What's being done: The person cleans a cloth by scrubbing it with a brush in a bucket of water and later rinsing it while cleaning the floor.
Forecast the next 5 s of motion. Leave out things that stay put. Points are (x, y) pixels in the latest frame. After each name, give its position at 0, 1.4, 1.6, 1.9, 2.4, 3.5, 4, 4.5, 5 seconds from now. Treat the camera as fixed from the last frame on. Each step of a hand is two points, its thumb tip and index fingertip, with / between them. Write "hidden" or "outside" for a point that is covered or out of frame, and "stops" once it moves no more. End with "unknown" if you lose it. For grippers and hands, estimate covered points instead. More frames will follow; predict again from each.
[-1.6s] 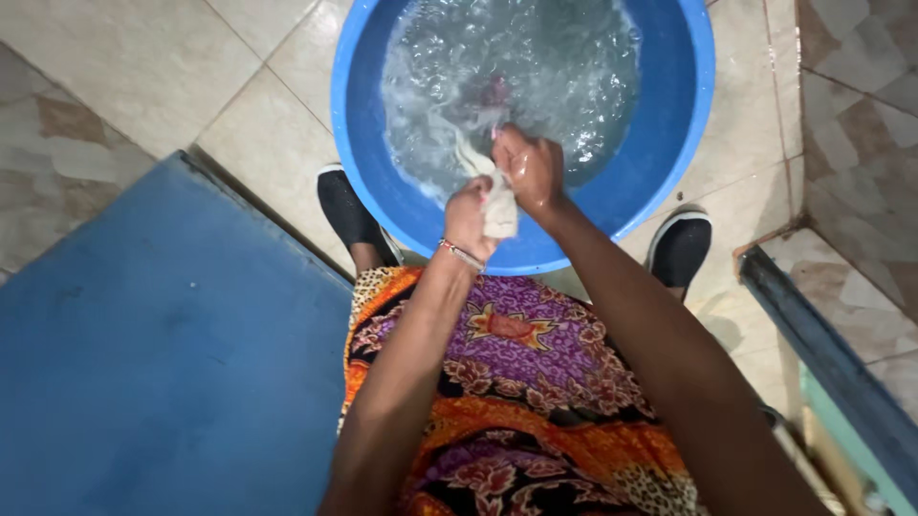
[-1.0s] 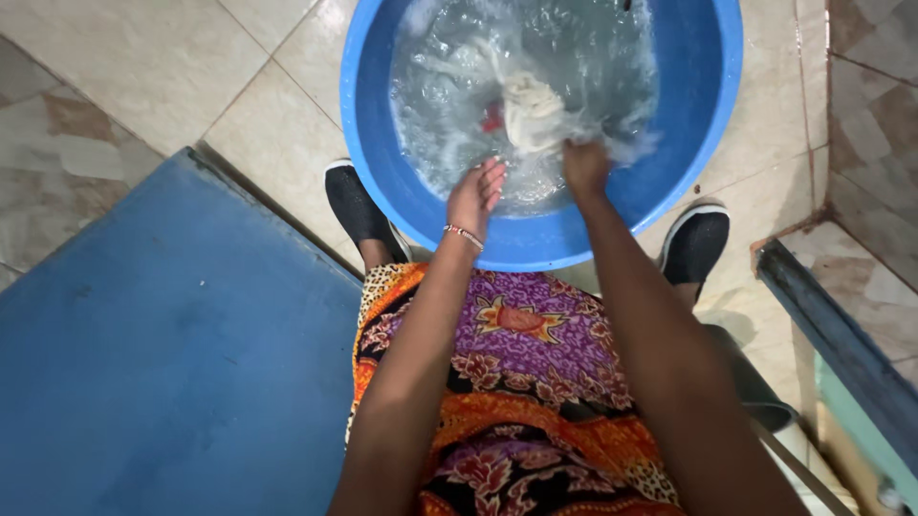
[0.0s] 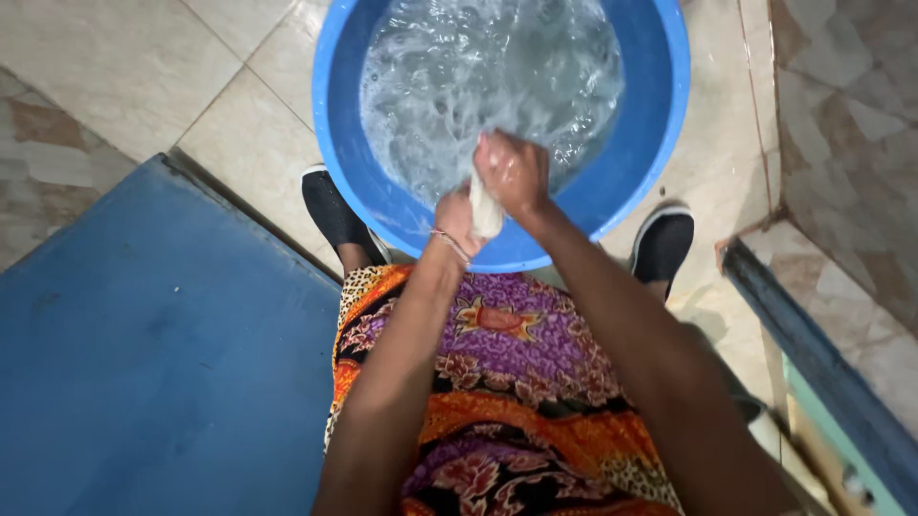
cream mesh cloth: (486, 205) (515, 148) (487, 178) (499, 179) (508, 185) (567, 187) (570, 222) (521, 250) (524, 299)
blue plastic wash basin: (501, 95) (501, 95) (501, 95) (501, 95) (501, 95) (501, 95) (501, 95) (488, 126) (500, 113)
left hand: (468, 173)/(479, 163) (494, 175)/(503, 176) (473, 145)/(496, 137) (475, 143)/(497, 148) (487, 152)/(504, 158) (619, 212)/(620, 207) (552, 151)/(553, 185) (456, 225)/(477, 219) (467, 269)/(486, 269)
right hand: (453, 183)/(464, 184) (506, 187)/(503, 179) (470, 222)/(465, 222) (522, 131)/(518, 128) (523, 208)/(508, 189) (500, 240)/(500, 244) (546, 230)/(553, 223) (617, 271)/(599, 244) (615, 234)/(605, 211)

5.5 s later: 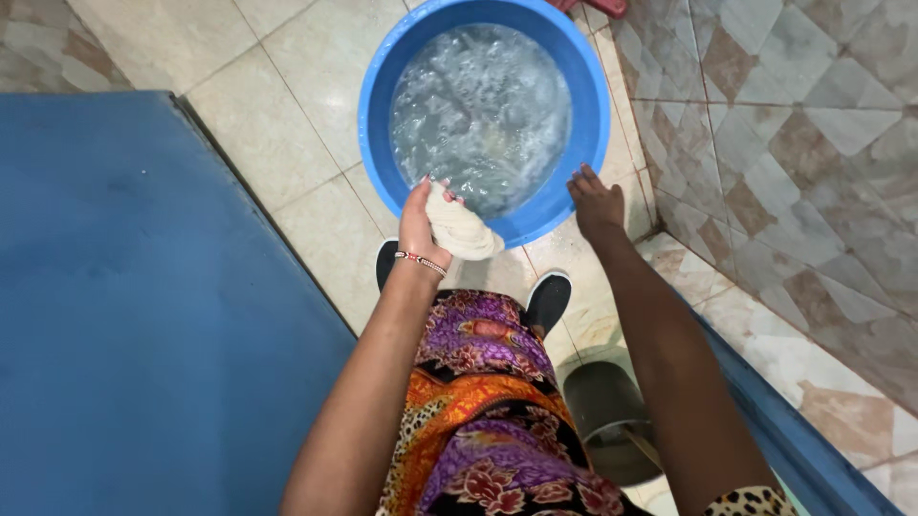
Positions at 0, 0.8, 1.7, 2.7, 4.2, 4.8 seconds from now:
cream mesh cloth: (460, 226) (511, 275) (528, 278) (794, 109) (763, 135) (761, 125)
blue plastic wash basin: (483, 120) (538, 151) stops
left hand: (425, 180)/(441, 186) (496, 257)/(488, 231) (500, 256)/(489, 250) (826, 107)/(812, 95) (796, 291)/(790, 261) (687, 78)/(683, 78)
right hand: (585, 200)/(572, 180) (585, 239)/(583, 228) outside outside (837, 109)/(801, 84) (882, 169)/(877, 161)

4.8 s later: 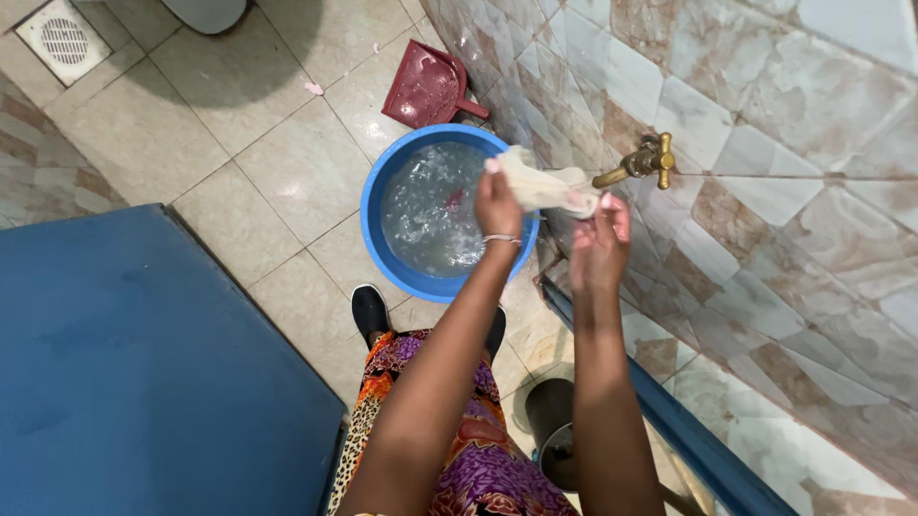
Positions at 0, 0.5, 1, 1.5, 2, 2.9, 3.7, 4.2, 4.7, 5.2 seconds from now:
cream mesh cloth: (542, 185) (552, 194) (583, 216) (534, 205) (523, 187) (545, 181) (551, 176) (555, 173) (541, 156) (546, 186)
left hand: (499, 165)/(503, 163) (532, 210)/(515, 175) (534, 172)/(529, 161) (499, 179)/(490, 187) (487, 208)/(449, 193) (559, 217)/(550, 206) (554, 168)/(540, 161) (571, 175)/(576, 153) (560, 137)/(557, 167) (533, 147)/(539, 154)
right hand: (599, 201)/(598, 197) (583, 213)/(583, 215) (643, 221)/(640, 220) (584, 215)/(568, 193) (586, 188)/(601, 152) (576, 188)/(572, 167) (602, 163)/(553, 147) (546, 186)/(536, 186) (520, 208)/(521, 214) (525, 193)/(540, 170)

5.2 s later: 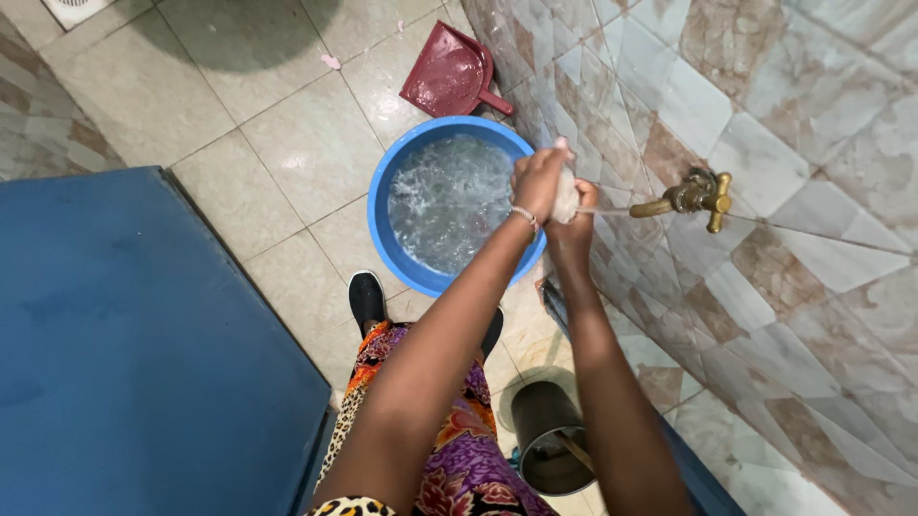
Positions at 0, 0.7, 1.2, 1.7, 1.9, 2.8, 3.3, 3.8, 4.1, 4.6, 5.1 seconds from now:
cream mesh cloth: (565, 195) (562, 195) (580, 191) (592, 190) (557, 169) (527, 239) (441, 290) (364, 272) (366, 276) (368, 300) (378, 352)
brass tap handle: (720, 202) (720, 202) (720, 202) (720, 202) (720, 202) (697, 172) (592, 216) (443, 240) (453, 240) (440, 274) (530, 150)
left hand: (556, 152)/(560, 159) (578, 195)/(560, 193) (545, 222)/(541, 205) (597, 197)/(590, 160) (553, 152)/(569, 147) (562, 255)/(507, 210) (472, 305)/(416, 258) (375, 277)/(354, 252) (378, 283)/(357, 258) (378, 301)/(366, 285) (365, 333)/(365, 319)
right hand: (543, 202)/(562, 179) (591, 207)/(572, 195) (618, 186)/(587, 164) (620, 191)/(583, 162) (597, 223)/(574, 193) (683, 175)/(661, 215) (601, 197)/(571, 213) (448, 226)/(439, 232) (447, 237)/(453, 240) (430, 267)/(415, 262) (363, 374)/(361, 350)

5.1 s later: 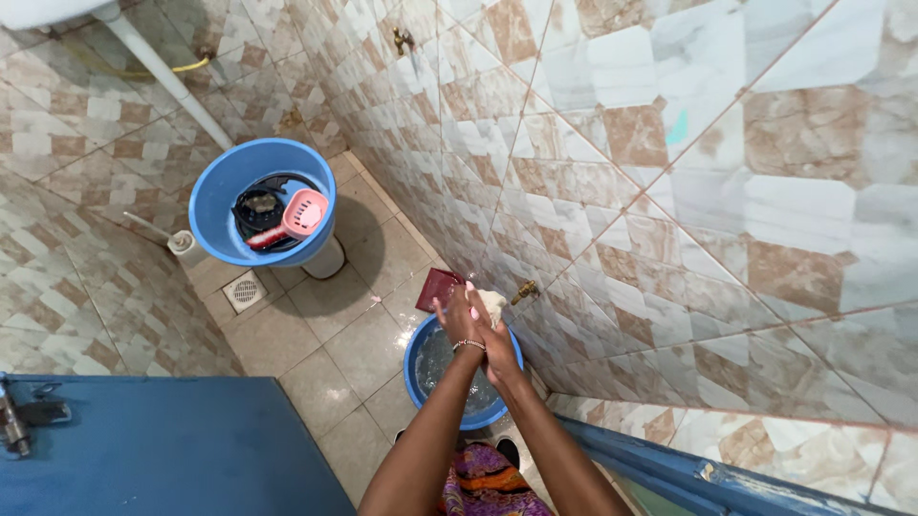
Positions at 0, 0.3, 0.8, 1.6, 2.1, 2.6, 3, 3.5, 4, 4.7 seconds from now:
cream mesh cloth: (491, 304) (488, 333) (488, 333) (467, 323) (478, 350) (452, 358) (454, 415) (448, 471) outside outside
left hand: (473, 291)/(470, 285) (490, 302)/(495, 295) (473, 318)/(477, 310) (477, 305)/(479, 332) (494, 365)/(493, 347) (463, 332)/(466, 366) (433, 363)/(439, 391) (421, 432)/(438, 440) (392, 512)/(398, 490) outside
right hand: (485, 310)/(474, 305) (497, 305)/(483, 330) (472, 340)/(460, 338) (453, 361)/(458, 364) (453, 374)/(461, 378) (442, 394)/(451, 392) (452, 427)/(463, 420) (440, 499)/(449, 463) outside outside

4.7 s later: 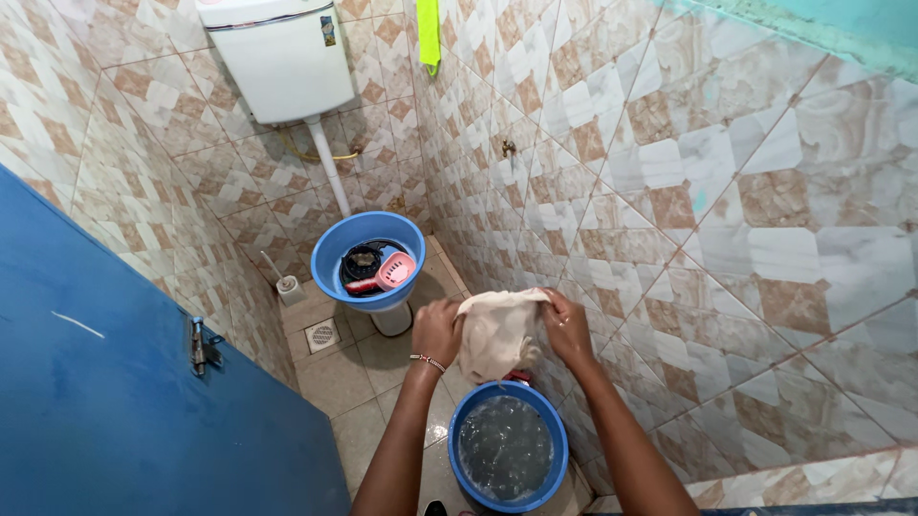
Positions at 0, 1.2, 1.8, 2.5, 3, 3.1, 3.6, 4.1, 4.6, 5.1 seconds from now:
cream mesh cloth: (498, 333) (453, 378) (388, 317) (402, 233) (356, 144) (346, 134) (327, 85) (349, 4) outside outside
left hand: (466, 309)/(466, 298) (397, 327)/(381, 324) (328, 296)/(328, 300) (399, 233)/(400, 242) (345, 128)/(356, 133) (333, 110)/(344, 115) (328, 52)/(336, 58) outside outside outside
right hand: (542, 297)/(531, 289) (505, 342)/(502, 340) (461, 302)/(459, 307) (383, 250)/(384, 227) (361, 146)/(365, 147) (358, 137)/(358, 143) (333, 71)/(331, 76) outside outside outside

